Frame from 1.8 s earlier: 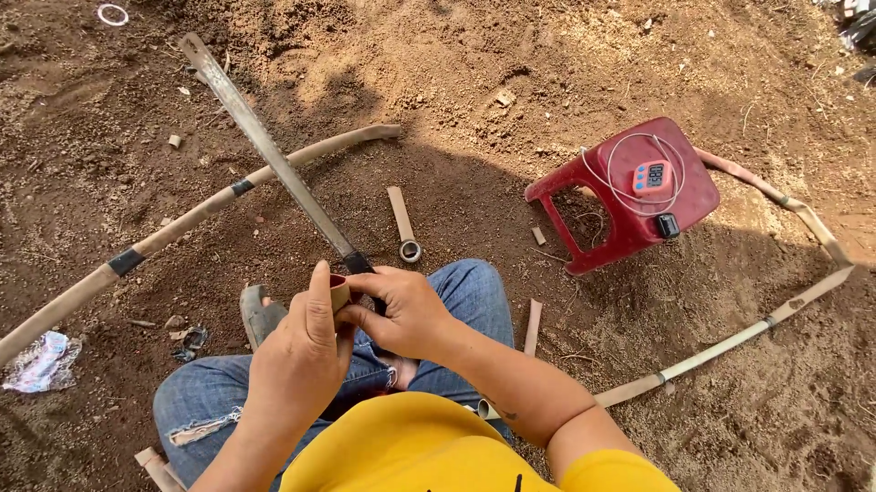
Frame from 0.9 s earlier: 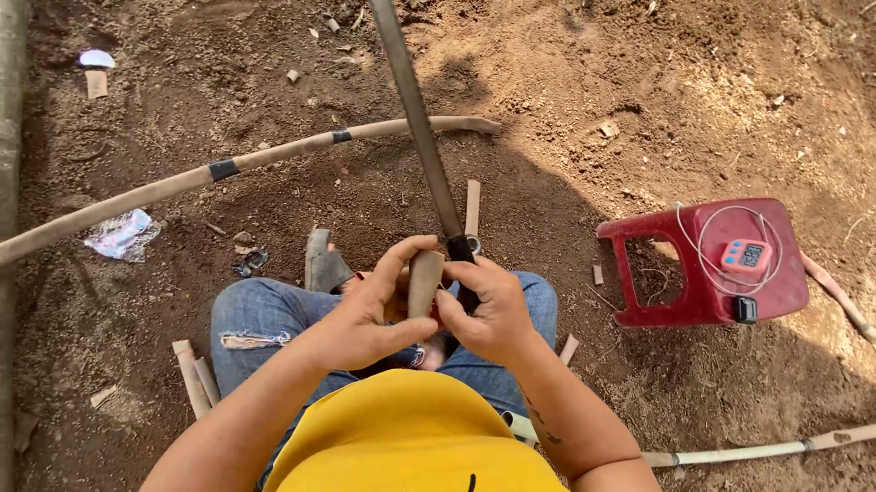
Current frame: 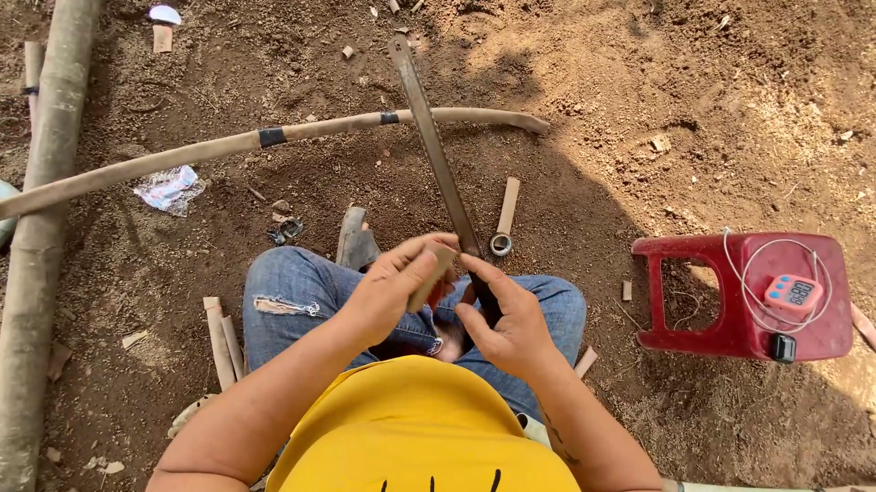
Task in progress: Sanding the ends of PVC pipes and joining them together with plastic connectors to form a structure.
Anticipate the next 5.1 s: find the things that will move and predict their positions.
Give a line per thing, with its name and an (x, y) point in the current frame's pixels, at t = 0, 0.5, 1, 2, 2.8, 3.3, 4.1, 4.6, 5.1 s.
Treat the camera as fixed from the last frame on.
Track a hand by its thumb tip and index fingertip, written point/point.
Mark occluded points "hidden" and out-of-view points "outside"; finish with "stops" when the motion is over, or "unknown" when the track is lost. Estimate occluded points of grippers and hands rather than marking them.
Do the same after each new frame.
long saw blade with black taped handle: (445, 178) (399, 156) (405, 133) (370, 110) (374, 115) (355, 111) (364, 118) (336, 132) (353, 112)
folded piece of sandpaper: (433, 273) (387, 256) (410, 250) (380, 230) (394, 229) (385, 236) (392, 244) (349, 214) (376, 225)
left hand: (430, 251)/(452, 239) (362, 217)/(410, 228) (398, 235)/(428, 233) (351, 213)/(396, 211) (378, 226)/(410, 226) (376, 243)/(404, 237) (381, 245)/(418, 251) (322, 211)/(372, 201) (354, 218)/(398, 215)
right hand: (462, 304)/(461, 256) (452, 301)/(455, 247) (454, 292)/(456, 232) (441, 305)/(443, 245) (439, 311)/(443, 255) (437, 312)/(436, 255) (438, 308)/(438, 252) (426, 317)/(423, 262) (432, 303)/(432, 247)

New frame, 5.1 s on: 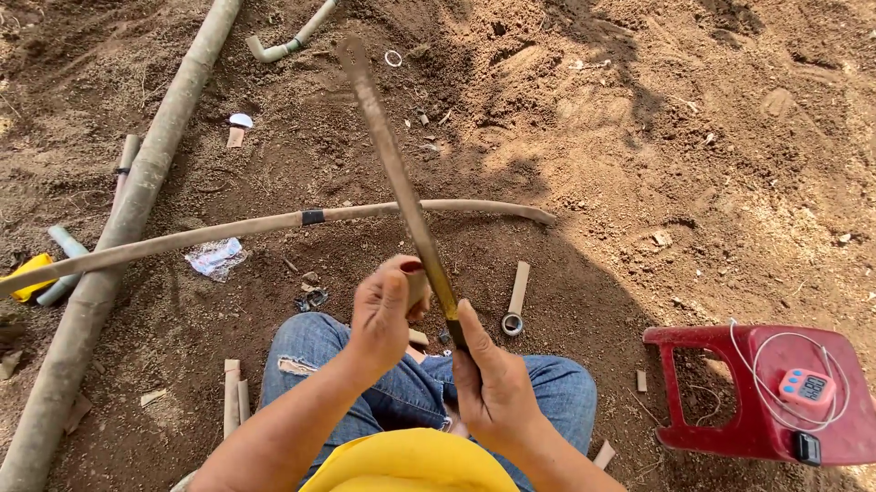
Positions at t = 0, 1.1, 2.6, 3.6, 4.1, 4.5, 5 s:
long saw blade with black taped handle: (404, 195) (406, 174) (396, 182) (411, 172) (418, 164) (401, 181) (414, 188)
folded piece of sandpaper: (415, 284) (422, 298) (426, 299) (419, 290) (428, 305) (412, 297) (421, 302)
left hand: (398, 276)/(432, 278) (415, 273)/(437, 291) (425, 296)/(439, 308) (414, 293)/(431, 290) (432, 307)/(442, 305) (415, 301)/(427, 296) (430, 307)/(435, 301)

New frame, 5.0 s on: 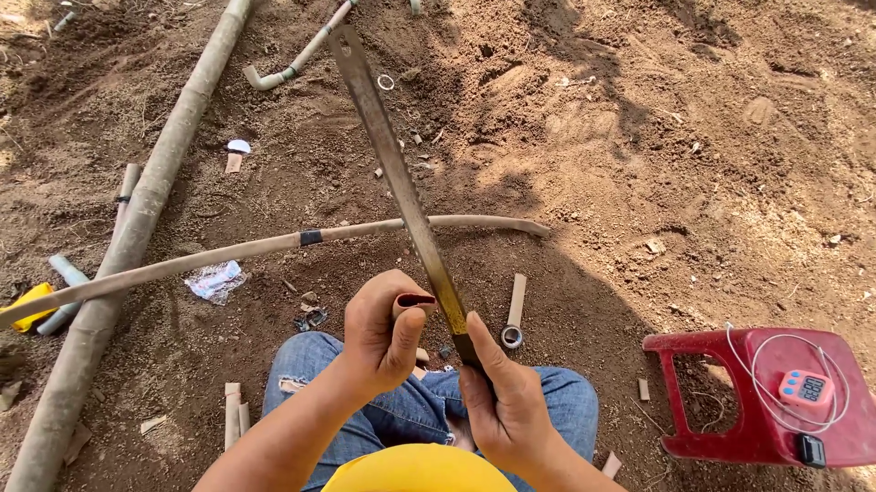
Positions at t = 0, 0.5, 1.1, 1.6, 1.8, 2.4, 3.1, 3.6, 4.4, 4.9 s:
long saw blade with black taped handle: (407, 198) (405, 198) (396, 190) (407, 172) (394, 183) (400, 185) (405, 172) (388, 206) (377, 214) (375, 214)
folded piece of sandpaper: (416, 307) (415, 312) (403, 302) (419, 313) (410, 305) (416, 306) (424, 316) (388, 287) (381, 293) (380, 290)
left hand: (424, 312)/(431, 306) (424, 317)/(429, 315) (409, 306)/(418, 308) (419, 318)/(434, 323) (407, 310)/(421, 315) (407, 310)/(421, 318) (426, 322)/(436, 329) (379, 285)/(399, 293) (347, 276)/(403, 282) (346, 271)/(394, 278)
right hand: (466, 377)/(467, 318) (462, 378)/(463, 319) (454, 379)/(456, 318) (461, 370)/(466, 308) (455, 372)/(456, 312) (458, 374)/(460, 311) (459, 367)/(464, 303) (443, 386)/(448, 320) (447, 382)/(442, 314) (446, 382)/(441, 317)

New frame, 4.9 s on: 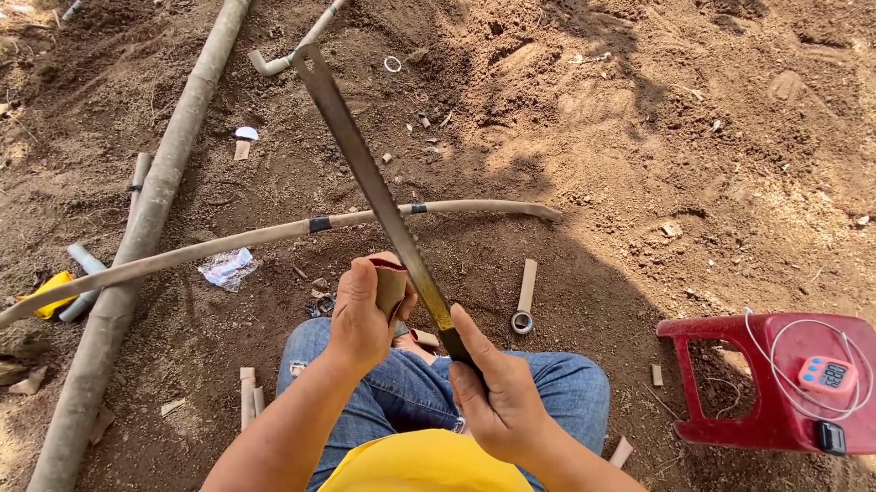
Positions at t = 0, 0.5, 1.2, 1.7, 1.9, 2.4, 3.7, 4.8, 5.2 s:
long saw blade with black taped handle: (385, 208) (420, 171) (402, 180) (393, 170) (398, 180) (378, 198) (403, 166) (384, 194) (374, 201)
folded piece of sandpaper: (390, 284) (401, 301) (422, 305) (422, 300) (427, 303) (392, 282) (436, 304) (401, 285) (391, 280)
left hand: (356, 265)/(404, 272) (381, 271)/(423, 305) (400, 283)/(442, 292) (405, 289)/(437, 297) (413, 297)/(443, 313) (375, 272)/(406, 288) (432, 303)/(457, 313) (387, 274)/(410, 300) (376, 273)/(401, 291)
right hand: (455, 376)/(450, 311) (465, 360)/(476, 294) (464, 352)/(462, 284) (456, 357)/(461, 292) (456, 358)/(461, 293) (453, 373)/(451, 312) (466, 357)/(466, 290) (453, 375)/(450, 308) (451, 380)/(448, 315)

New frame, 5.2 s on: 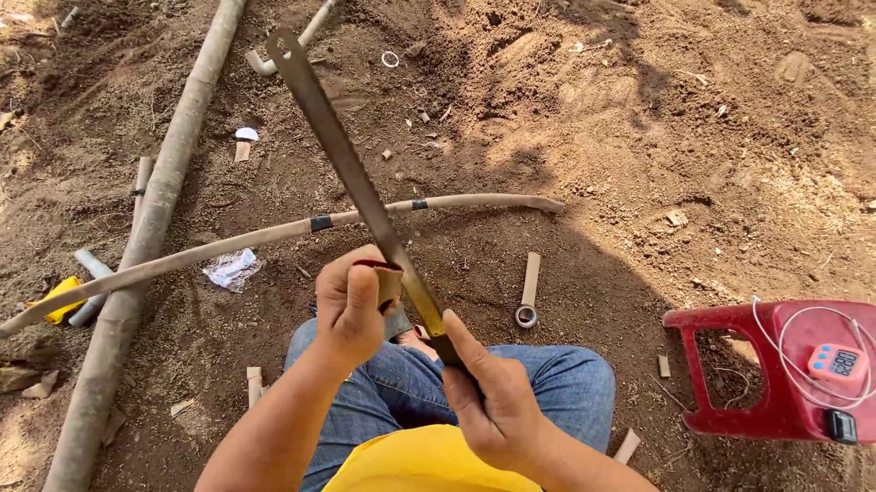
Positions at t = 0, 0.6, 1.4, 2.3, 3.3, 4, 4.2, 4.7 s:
long saw blade with black taped handle: (367, 202) (370, 201) (390, 165) (378, 190) (378, 181) (371, 202) (368, 191) (361, 212)
folded piece of sandpaper: (385, 282) (384, 274) (434, 303) (411, 291) (418, 297) (403, 289) (411, 293) (380, 279)
left hand: (368, 275)/(396, 292) (363, 264)/(399, 274) (418, 299)/(435, 327) (391, 282)/(427, 298) (397, 287)/(429, 310) (379, 275)/(416, 295) (387, 280)/(422, 301) (350, 269)/(394, 267)
right hand: (451, 380)/(444, 315) (450, 380)/(444, 316) (461, 357)/(460, 290) (452, 366)/(446, 299) (454, 360)/(448, 295) (449, 371)/(443, 306) (451, 364)/(445, 298) (446, 380)/(437, 318)

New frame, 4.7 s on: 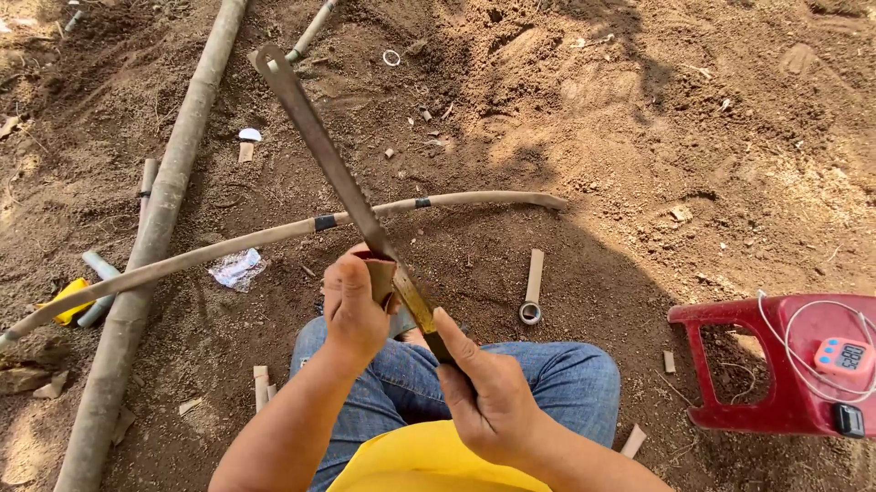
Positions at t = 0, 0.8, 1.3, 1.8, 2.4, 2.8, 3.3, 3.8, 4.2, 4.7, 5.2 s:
long saw blade with black taped handle: (359, 209) (382, 187) (361, 197) (373, 193) (388, 196) (382, 197) (377, 195) (386, 189) (401, 189) (383, 205) (421, 216)
folded piece of sandpaper: (379, 276) (422, 295) (399, 284) (407, 281) (428, 297) (419, 292) (416, 292) (409, 268) (429, 287) (403, 271) (422, 271)
left hand: (348, 267)/(393, 264) (397, 285)/(433, 297) (374, 268)/(413, 278) (383, 261)/(418, 286) (408, 277)/(435, 298) (397, 270)/(430, 296) (392, 276)/(429, 292) (381, 247)/(424, 264) (407, 271)/(441, 284) (371, 248)/(412, 263) (403, 253)/(439, 275)
right hand: (446, 376)/(436, 314) (456, 356)/(450, 291) (453, 360)/(442, 300) (456, 360)/(446, 300) (460, 354)/(453, 290) (456, 354)/(449, 292) (457, 354)/(451, 294) (456, 357)/(451, 300) (458, 361)/(458, 296) (456, 366)/(449, 306) (478, 370)/(474, 310)

